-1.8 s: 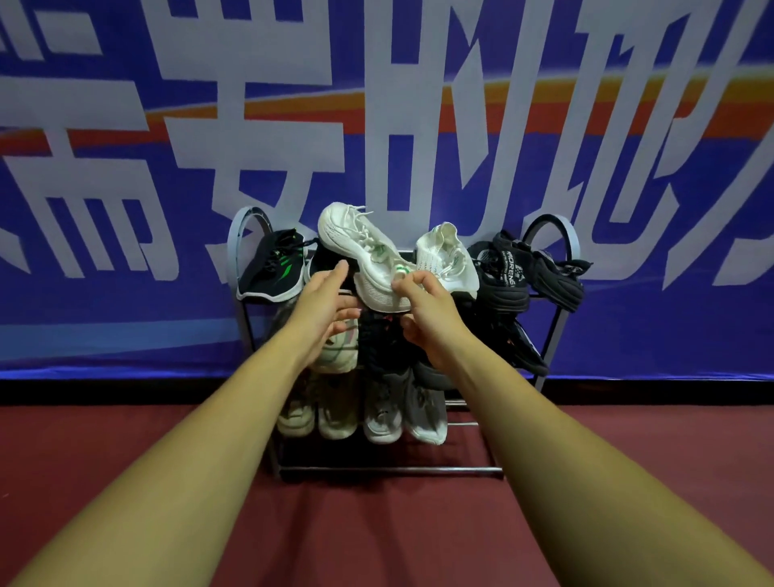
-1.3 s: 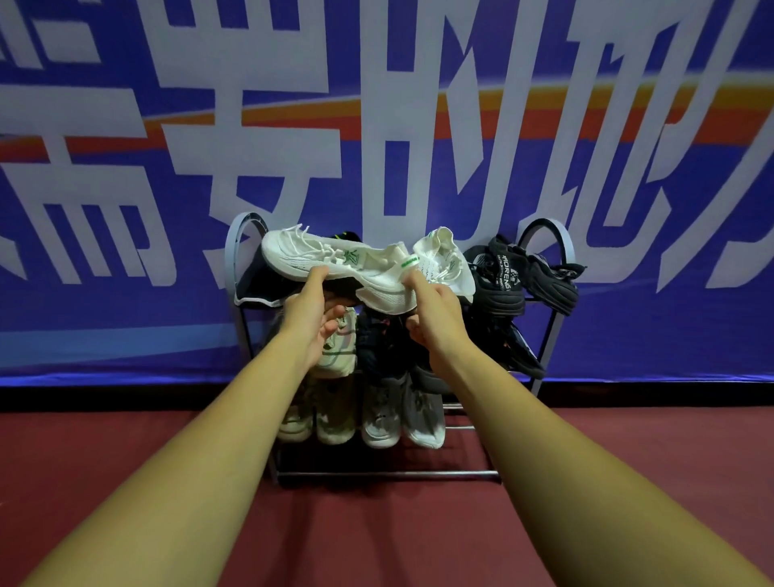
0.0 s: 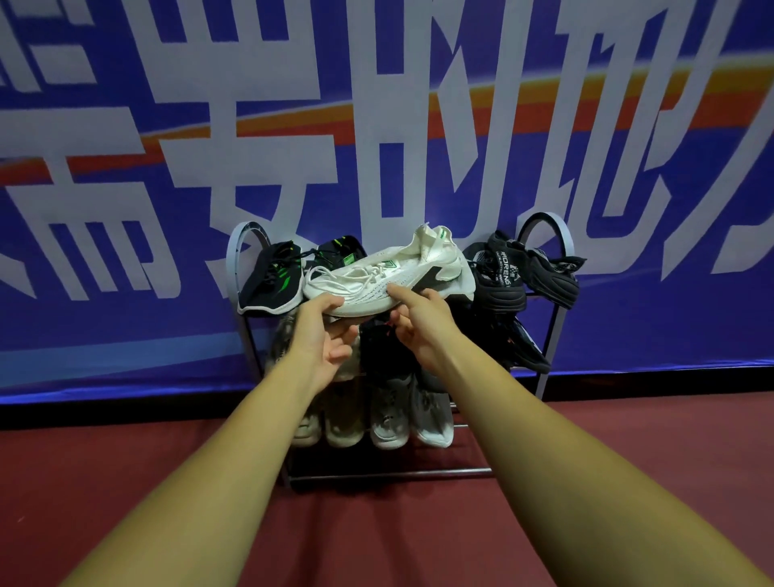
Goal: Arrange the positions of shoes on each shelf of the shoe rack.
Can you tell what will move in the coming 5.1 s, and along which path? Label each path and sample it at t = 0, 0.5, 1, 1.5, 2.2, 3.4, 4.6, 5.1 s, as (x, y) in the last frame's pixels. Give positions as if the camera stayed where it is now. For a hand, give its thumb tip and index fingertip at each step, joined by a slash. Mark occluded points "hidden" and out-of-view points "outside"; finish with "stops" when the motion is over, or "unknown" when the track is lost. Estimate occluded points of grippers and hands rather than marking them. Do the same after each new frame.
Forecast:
white sneaker: (381, 276) (386, 265) stops
white sneaker: (461, 278) (461, 278) (461, 278) (461, 278) (443, 258) (449, 262) (456, 247) (456, 247)
black and gray knit sneaker: (497, 277) (497, 277) (497, 277) (497, 277) (497, 277) (497, 277) (473, 251) (421, 232)
left hand: (346, 305)/(349, 307) (345, 301)/(351, 297) (377, 288)/(363, 289) (388, 293)/(372, 279) (388, 282)/(374, 276) (398, 311)/(359, 273) (433, 320)/(422, 281) (411, 274)/(404, 262)
right hand: (384, 286)/(403, 288) (395, 280)/(396, 284) (390, 306)/(386, 297) (400, 304)/(402, 292) (427, 309)/(428, 295) (450, 316)/(452, 282) (467, 282)/(482, 257) (463, 266)/(466, 277)

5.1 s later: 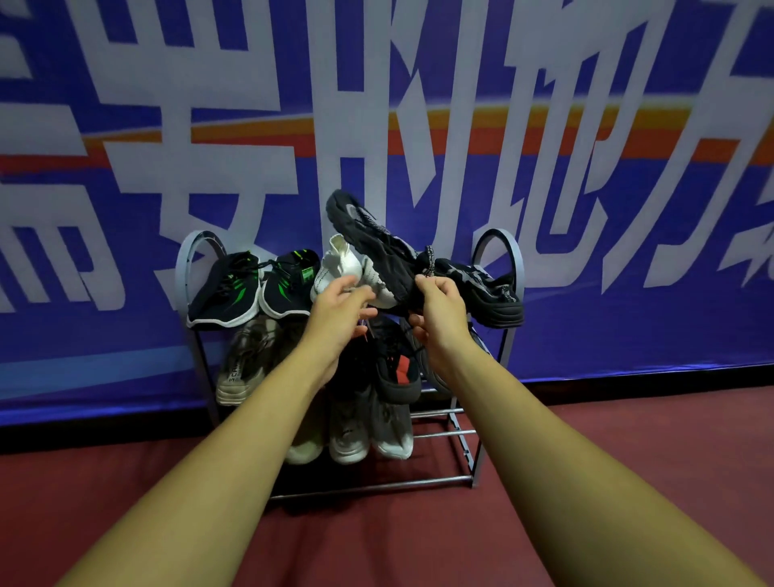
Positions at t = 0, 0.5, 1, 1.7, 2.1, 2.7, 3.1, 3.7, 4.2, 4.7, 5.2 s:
black and gray knit sneaker: (379, 246) (347, 267) (360, 281) (389, 276) (425, 268) (434, 272) (435, 270) (437, 275) stops
left hand: (369, 287)/(362, 274) (347, 274)/(338, 285) (376, 303)/(377, 312) (384, 301)/(380, 291) (408, 294)/(403, 280) (442, 309)/(413, 286) (452, 300)/(414, 285) (411, 322)/(422, 300) (345, 361)/(355, 349) (274, 387)/(285, 374) (258, 395)/(249, 370)
right hand: (419, 279)/(422, 290) (418, 274)/(437, 266) (423, 287)/(433, 305) (406, 275)/(408, 289) (430, 284)/(431, 289) (449, 305)/(464, 299) (463, 300)/(467, 297) (449, 306)/(453, 325) (377, 348)/(389, 354) (315, 374)/(324, 377) (271, 389)/(280, 386)

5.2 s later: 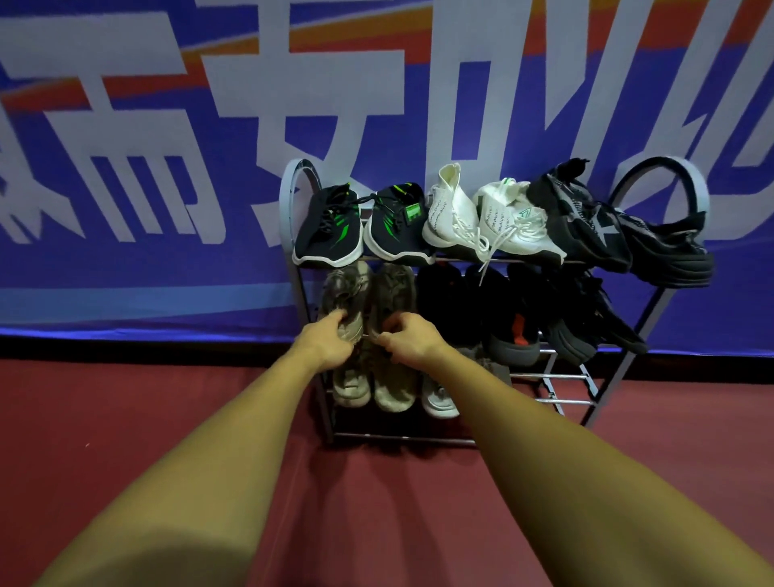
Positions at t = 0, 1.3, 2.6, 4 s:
beige sneaker: (345, 303) (378, 301) (460, 327) (442, 345)
left hand: (359, 341)/(348, 314) (394, 310)/(378, 315) (446, 345)/(451, 313) (425, 317)/(414, 323)
right hand: (373, 336)/(381, 333) (401, 301)/(393, 324) (494, 320)/(495, 322) (442, 347)/(450, 351)

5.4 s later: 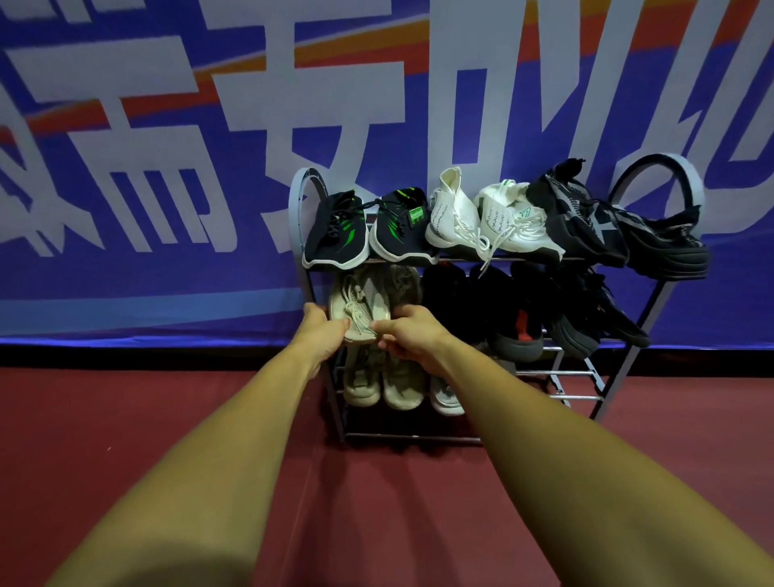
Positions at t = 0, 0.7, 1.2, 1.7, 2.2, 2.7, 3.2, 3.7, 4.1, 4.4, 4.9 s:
black sneaker with red heel tab: (508, 315) (508, 315) (508, 315) (508, 315) (508, 315) (518, 307) (520, 308) (495, 321) (478, 325) (464, 325) (494, 349)
left hand: (345, 318)/(328, 311) (337, 335)/(333, 309) (338, 328)/(344, 319) (393, 341)/(395, 336) (471, 348)/(467, 341) (478, 343)/(473, 330) (479, 347)/(470, 328) (448, 340)/(467, 291) (448, 336)/(445, 314) (460, 330)/(454, 317) (466, 327)/(460, 330)
right hand: (370, 325)/(380, 320) (359, 322)/(365, 325) (367, 332)/(366, 336) (419, 329)/(417, 322) (497, 347)/(492, 332) (513, 325)/(511, 331) (511, 313)/(510, 322) (515, 340)/(515, 329) (518, 336)/(527, 333) (500, 307)/(502, 325) (524, 308)/(528, 318)

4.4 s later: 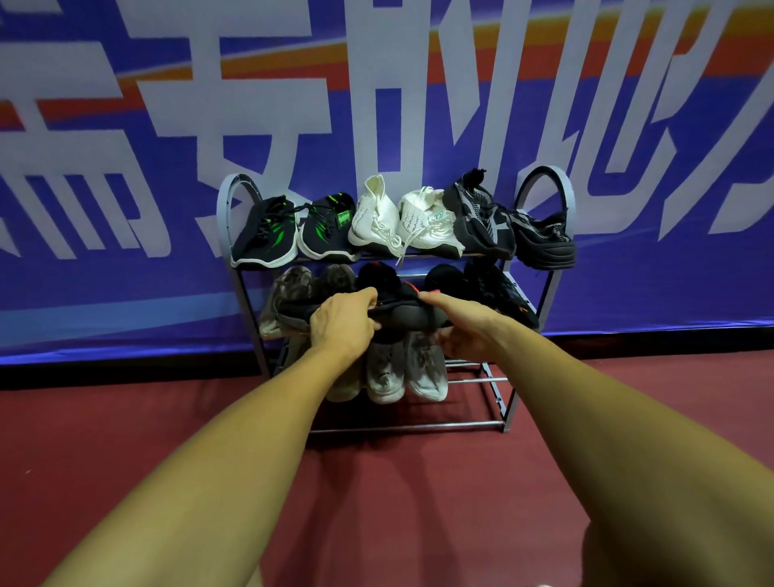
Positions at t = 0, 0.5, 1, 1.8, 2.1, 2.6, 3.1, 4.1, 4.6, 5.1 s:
black sneaker with red heel tab: (366, 310) (394, 329) (402, 333) (420, 306) (422, 299) (425, 291) (428, 289) (432, 286) stops
black sneaker with orange logo: (446, 281) (446, 281) (446, 281) (446, 281) (446, 281) (446, 281) (446, 281) (446, 281) (446, 281) (466, 291)
left hand: (378, 319)/(373, 308) (384, 316)/(380, 320) (381, 339)/(358, 338) (393, 310)/(387, 322) (414, 319)/(400, 314) (416, 309)/(400, 303) (440, 342)/(404, 309) (437, 328)/(402, 309) (435, 328)/(403, 301) (432, 328)/(402, 311)
right hand: (411, 297)/(418, 314) (434, 298)/(439, 307) (445, 292)/(447, 301) (433, 325)/(439, 337) (438, 337)/(439, 332) (436, 324)/(436, 328) (442, 334)/(440, 327) (449, 320)/(483, 297) (459, 322)/(492, 309) (487, 307)/(500, 312)

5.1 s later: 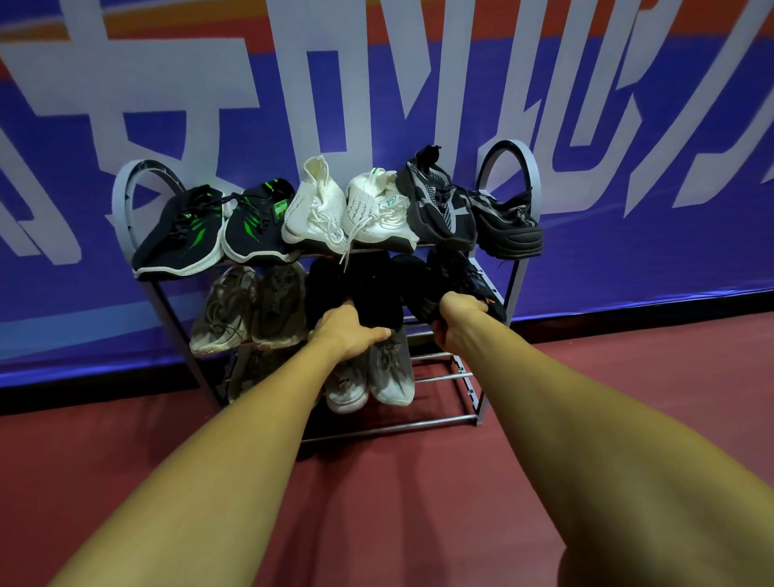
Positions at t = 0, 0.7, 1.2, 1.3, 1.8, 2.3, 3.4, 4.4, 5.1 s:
black sneaker with orange logo: (421, 292) (424, 294) (371, 309) (356, 316) (340, 324) (351, 346) (376, 328) (426, 298) (422, 294)
left hand: (391, 331)/(357, 312) (383, 324)/(351, 303) (332, 325)/(345, 268) (328, 325)/(339, 271) (337, 335)/(323, 313) (323, 342)/(321, 318) (349, 321)/(332, 328) (415, 320)/(410, 305) (379, 317)/(357, 312)
right hand: (450, 302)/(466, 305) (422, 301)/(417, 305) (405, 328)/(409, 329) (404, 336)/(409, 337) (396, 299)/(404, 334) (423, 320)/(427, 318) (404, 322)/(412, 321) (450, 320)/(449, 319) (430, 308)/(432, 315)

